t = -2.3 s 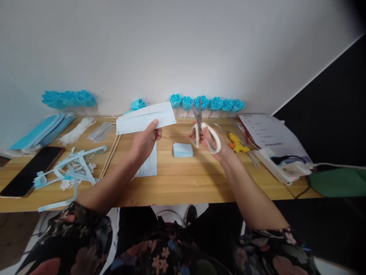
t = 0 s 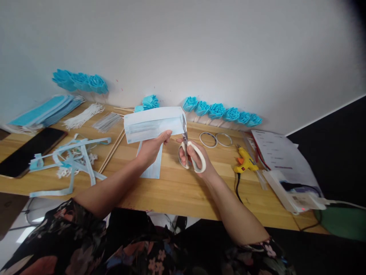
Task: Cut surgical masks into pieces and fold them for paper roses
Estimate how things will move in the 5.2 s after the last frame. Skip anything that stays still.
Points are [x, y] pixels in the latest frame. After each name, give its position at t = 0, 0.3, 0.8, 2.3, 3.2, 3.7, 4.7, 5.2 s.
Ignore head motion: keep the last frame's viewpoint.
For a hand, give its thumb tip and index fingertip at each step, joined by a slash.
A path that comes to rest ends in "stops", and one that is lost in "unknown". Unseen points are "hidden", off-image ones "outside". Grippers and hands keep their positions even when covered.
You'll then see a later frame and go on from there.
light blue pleated surgical mask: [154, 125] [155, 124] [156, 124] [160, 126] [162, 127] [162, 127] [165, 129] [166, 130]
white-handled scissors: [188, 147] [188, 146] [188, 146] [190, 145] [191, 144] [191, 144] [194, 143] [195, 142]
right hand: [186, 145]/[177, 143] [186, 144]/[178, 141] [187, 145]/[178, 142] [187, 144]/[185, 149] [190, 142]/[185, 150] [188, 142]/[186, 151] [190, 140]/[186, 146] [192, 139]/[188, 146]

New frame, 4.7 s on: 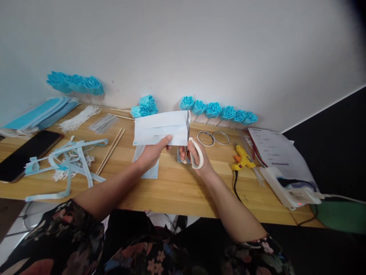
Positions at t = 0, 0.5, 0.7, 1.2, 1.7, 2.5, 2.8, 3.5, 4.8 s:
light blue pleated surgical mask: [162, 129] [163, 130] [163, 130] [163, 130] [163, 129] [165, 131] [163, 128] [164, 133] [155, 124]
right hand: [187, 140]/[183, 145] [189, 138]/[185, 146] [188, 138]/[185, 146] [186, 139]/[185, 147] [186, 139]/[185, 146] [190, 138]/[188, 146] [186, 141]/[185, 147] [185, 142]/[182, 146] [181, 142]/[177, 139]

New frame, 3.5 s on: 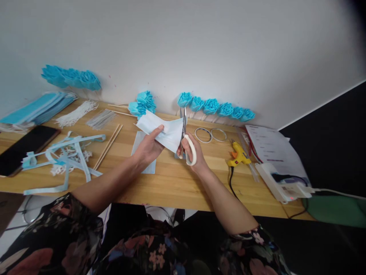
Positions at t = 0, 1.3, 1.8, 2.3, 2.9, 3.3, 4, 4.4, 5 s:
light blue pleated surgical mask: [162, 129] [153, 120] [154, 124] [154, 122] [160, 118] [157, 121] [161, 120] [162, 122] [159, 124]
left hand: [164, 125]/[169, 123] [151, 116]/[154, 114] [159, 119]/[163, 119] [163, 129]/[164, 123] [163, 133]/[167, 121] [163, 131]/[165, 121] [165, 134]/[165, 116] [165, 133]/[165, 118] [163, 127]/[163, 116]
right hand: [181, 138]/[179, 142] [178, 137]/[174, 135] [172, 140]/[170, 137] [177, 137]/[174, 136] [186, 131]/[181, 130] [182, 134]/[178, 133] [188, 130]/[182, 131] [188, 130]/[183, 132] [182, 133]/[178, 135]

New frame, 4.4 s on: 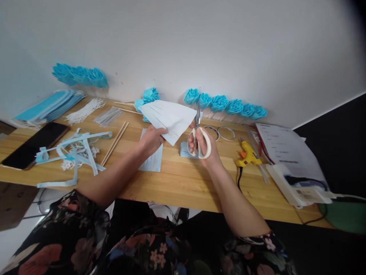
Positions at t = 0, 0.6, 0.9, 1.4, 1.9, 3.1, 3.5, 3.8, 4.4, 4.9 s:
white-handled scissors: [198, 132] [193, 135] [194, 134] [200, 132] [193, 135] [199, 131] [195, 134] [191, 135] [188, 137] [193, 135]
left hand: [171, 131]/[171, 115] [169, 125]/[169, 113] [172, 129]/[174, 116] [172, 134]/[174, 119] [173, 128]/[172, 114] [171, 134]/[173, 117] [172, 126]/[171, 112] [173, 128]/[169, 112] [170, 121]/[172, 119] [174, 127]/[170, 115]
right hand: [196, 127]/[189, 130] [189, 131]/[184, 133] [190, 130]/[186, 133] [198, 126]/[191, 126] [190, 130]/[186, 133] [196, 127]/[190, 127] [192, 129]/[187, 132] [188, 132]/[184, 134] [184, 136]/[179, 136] [189, 132]/[184, 132]

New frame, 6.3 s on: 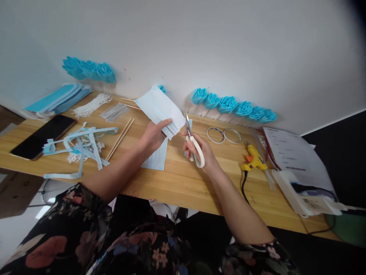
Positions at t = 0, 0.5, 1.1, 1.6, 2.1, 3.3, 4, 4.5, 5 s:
light blue pleated surgical mask: [161, 111] [159, 99] [165, 101] [164, 101] [165, 102] [164, 102] [168, 105] stops
left hand: [174, 119]/[171, 115] [171, 112]/[164, 109] [174, 115]/[166, 112] [174, 114]/[167, 111] [174, 115]/[165, 113] [176, 116]/[167, 112] [180, 123]/[170, 113] stops
right hand: [183, 139]/[182, 135] [182, 142]/[179, 137] [184, 143]/[180, 136] [185, 143]/[181, 139] [186, 142]/[186, 138] [182, 143]/[188, 125] stops

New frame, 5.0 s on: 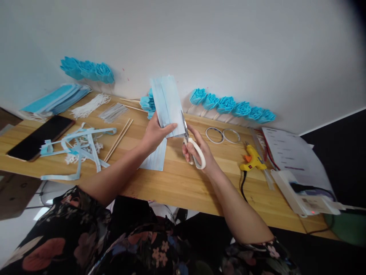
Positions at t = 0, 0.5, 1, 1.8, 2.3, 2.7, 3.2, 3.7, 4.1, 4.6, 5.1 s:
light blue pleated surgical mask: [168, 106] [168, 106] [167, 109] [171, 112] [171, 112] [171, 112] [168, 117] [172, 119] [172, 119] [171, 119] [170, 122]
left hand: [178, 124]/[170, 114] [178, 124]/[169, 114] [177, 121]/[167, 109] [177, 124]/[170, 110] [176, 123]/[170, 111] [177, 122]/[170, 110] [178, 122]/[170, 112] [177, 122]/[170, 112] [176, 122]/[169, 112] [176, 122]/[169, 112] [170, 112]/[175, 115]

